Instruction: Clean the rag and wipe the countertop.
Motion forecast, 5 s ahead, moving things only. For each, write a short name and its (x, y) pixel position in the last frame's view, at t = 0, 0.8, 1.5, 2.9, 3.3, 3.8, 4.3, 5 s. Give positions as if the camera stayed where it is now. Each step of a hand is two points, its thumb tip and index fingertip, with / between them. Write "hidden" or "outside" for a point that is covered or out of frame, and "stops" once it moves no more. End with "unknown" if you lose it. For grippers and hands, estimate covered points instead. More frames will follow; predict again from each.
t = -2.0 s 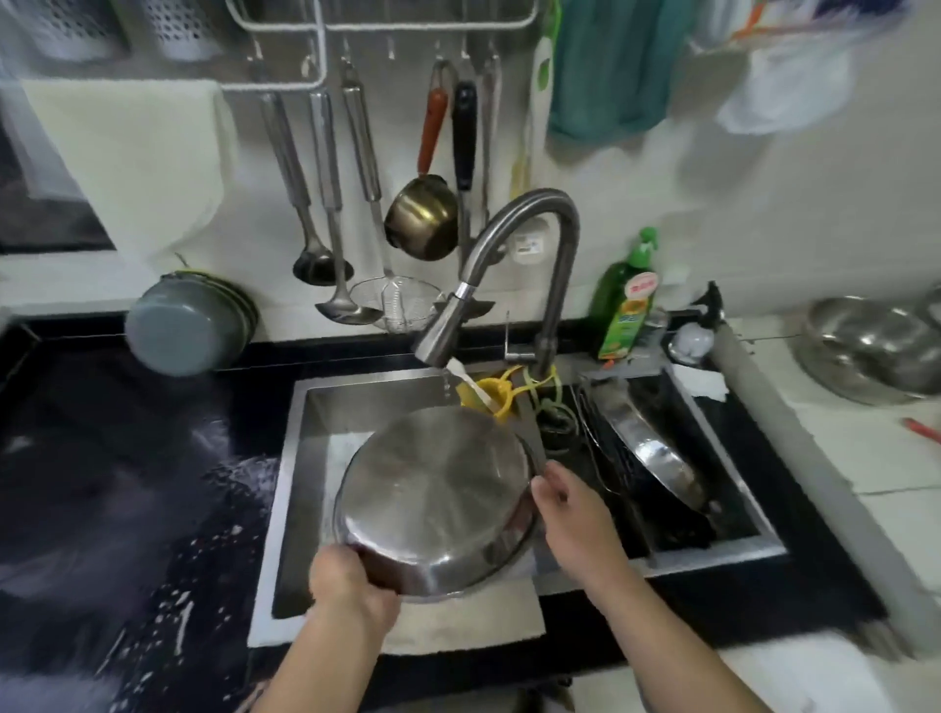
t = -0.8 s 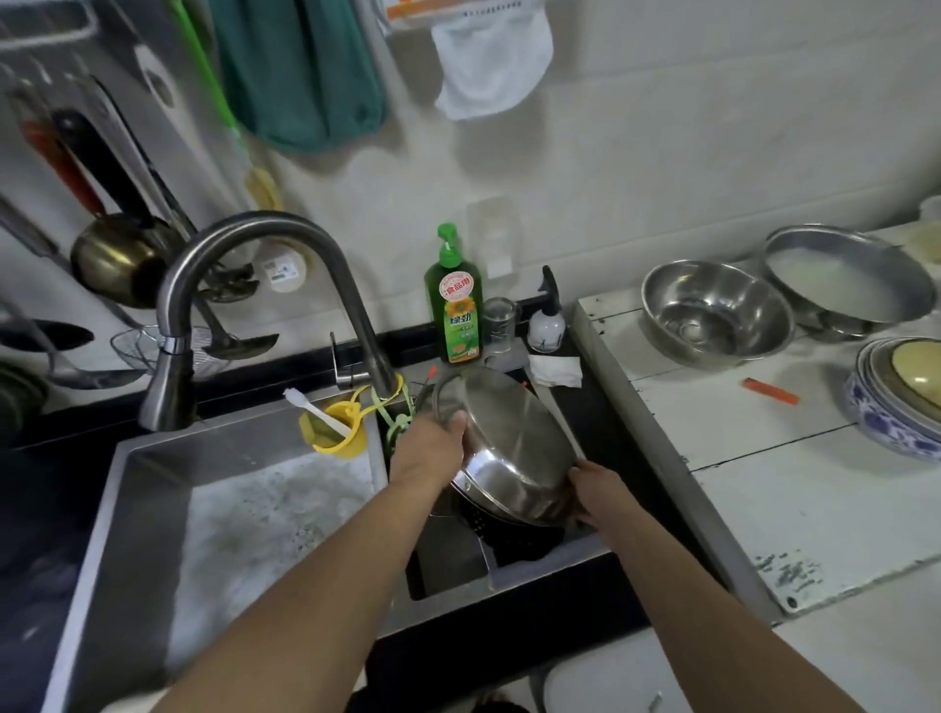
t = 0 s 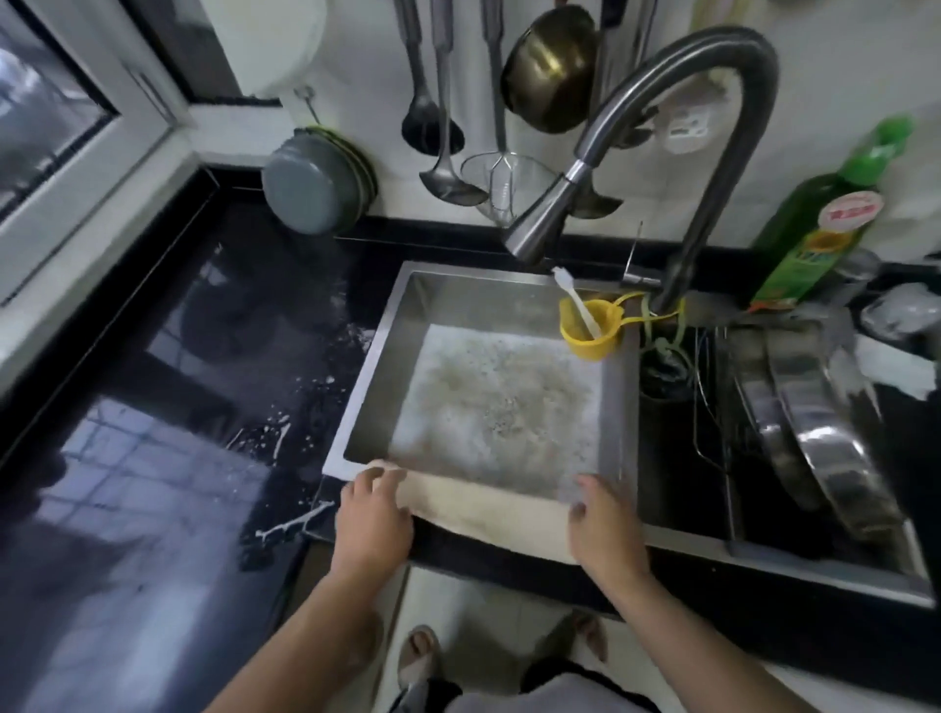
beige cleaning rag: (485, 515) (474, 412) (494, 343) (521, 395) (487, 389) (466, 371) (464, 396) (480, 401)
left hand: (399, 506)/(396, 465) (350, 327)/(351, 338) (463, 314)/(478, 287) (487, 376)/(482, 367) (483, 341)/(485, 328) (449, 341)/(446, 344) (499, 334)/(490, 344) (485, 339)/(494, 334)
right hand: (581, 500)/(574, 477) (552, 373)/(549, 377) (498, 450)/(517, 373) (534, 390)/(522, 383) (509, 362)/(470, 371) (489, 369)/(501, 365) (491, 374)/(482, 362) (509, 406)/(502, 395)

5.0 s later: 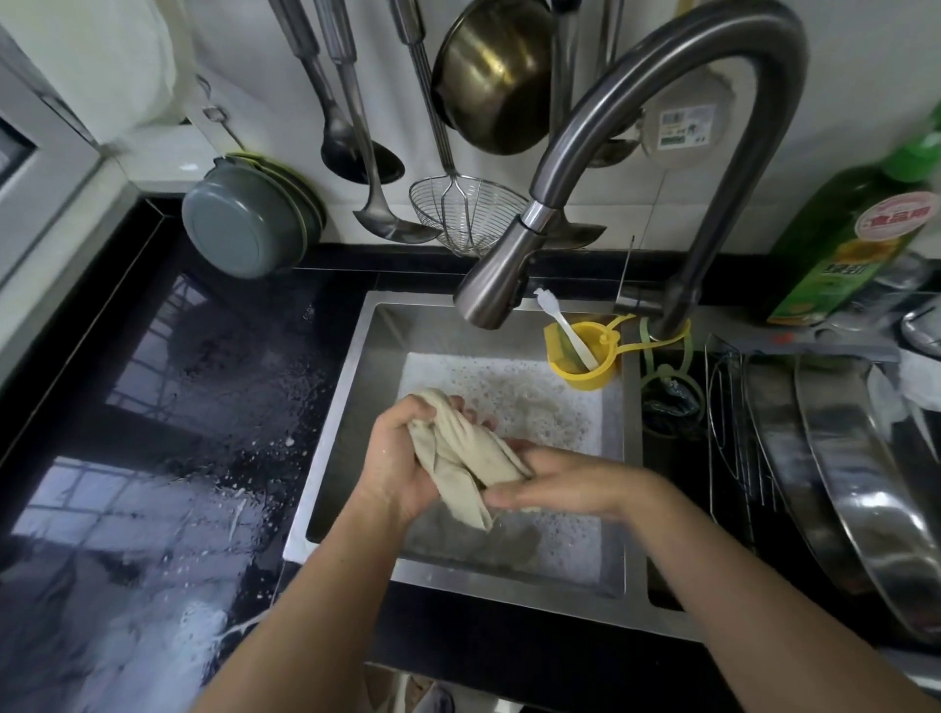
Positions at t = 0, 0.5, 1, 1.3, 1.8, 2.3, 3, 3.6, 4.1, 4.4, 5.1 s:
beige cleaning rag: (462, 456) (466, 443) (484, 430) (493, 424) (485, 459) (497, 464) (511, 470) (407, 565) outside outside (663, 669)
left hand: (449, 412)/(457, 411) (490, 383)/(467, 367) (474, 422)/(460, 400) (447, 446)/(459, 384) (442, 409)/(459, 405) (458, 476)/(457, 482) (471, 479)/(477, 477) (335, 539)/(372, 546) outside outside outside/(663, 642)
right hand: (484, 492)/(478, 468) (461, 448)/(416, 444) (476, 441)/(483, 437) (479, 471)/(473, 473) (458, 474)/(467, 471) (482, 438)/(481, 431) (526, 505)/(539, 484) (518, 544)/(528, 513) outside outside outside/(722, 674)

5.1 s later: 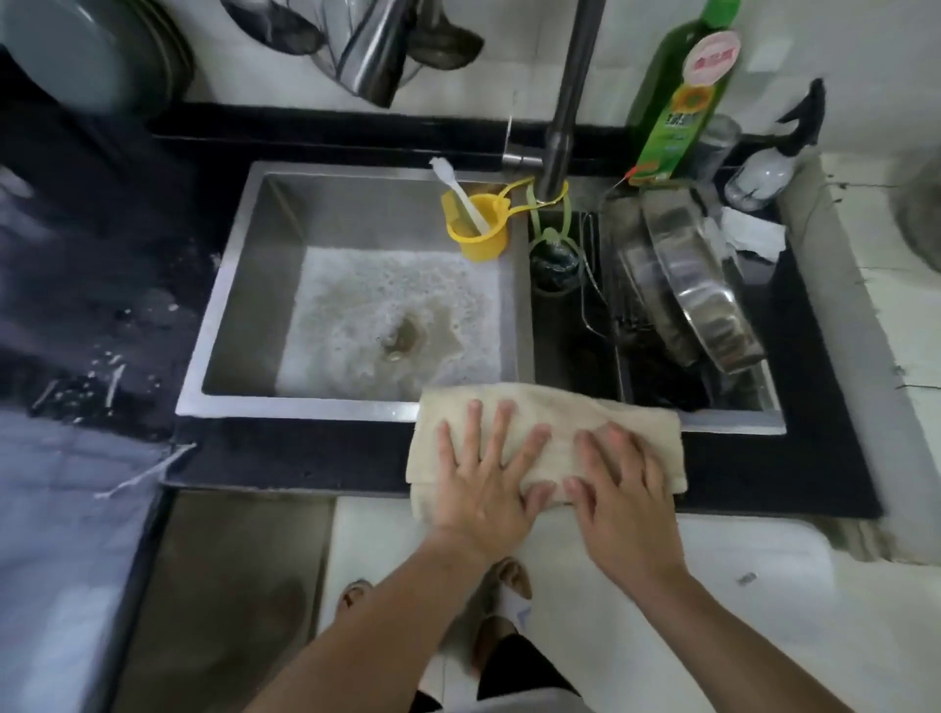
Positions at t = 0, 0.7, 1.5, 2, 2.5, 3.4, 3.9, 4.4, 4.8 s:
beige cleaning rag: (544, 445) (37, 561) (161, 193) (142, 169) outside (201, 460) (145, 215) (393, 164) (415, 166)
left hand: (550, 480)/(543, 422) outside/(5, 541) (152, 175)/(131, 147) (126, 143)/(112, 117) outside (161, 443)/(141, 403) (121, 201)/(95, 182) (382, 177)/(380, 153) (387, 159)/(390, 155)
right hand: (577, 484)/(589, 446) (52, 540)/(78, 494) (173, 180)/(205, 157) (146, 163)/(185, 142) outside (239, 497)/(279, 449) (188, 210)/(181, 170) (418, 160)/(435, 157) (441, 168)/(462, 163)

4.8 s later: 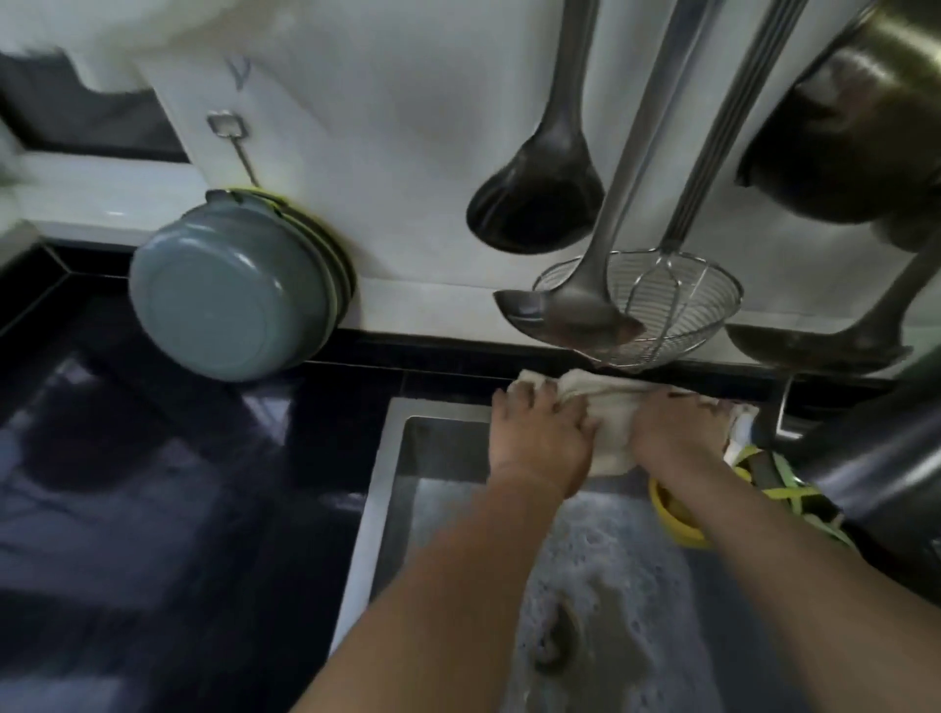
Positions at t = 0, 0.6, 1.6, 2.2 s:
beige cleaning rag: (613, 416) (171, 539) outside hidden
left hand: (589, 416)/(576, 397) (70, 566)/(108, 529) outside unknown
right hand: (652, 422)/(670, 411) (188, 571)/(215, 498) unknown

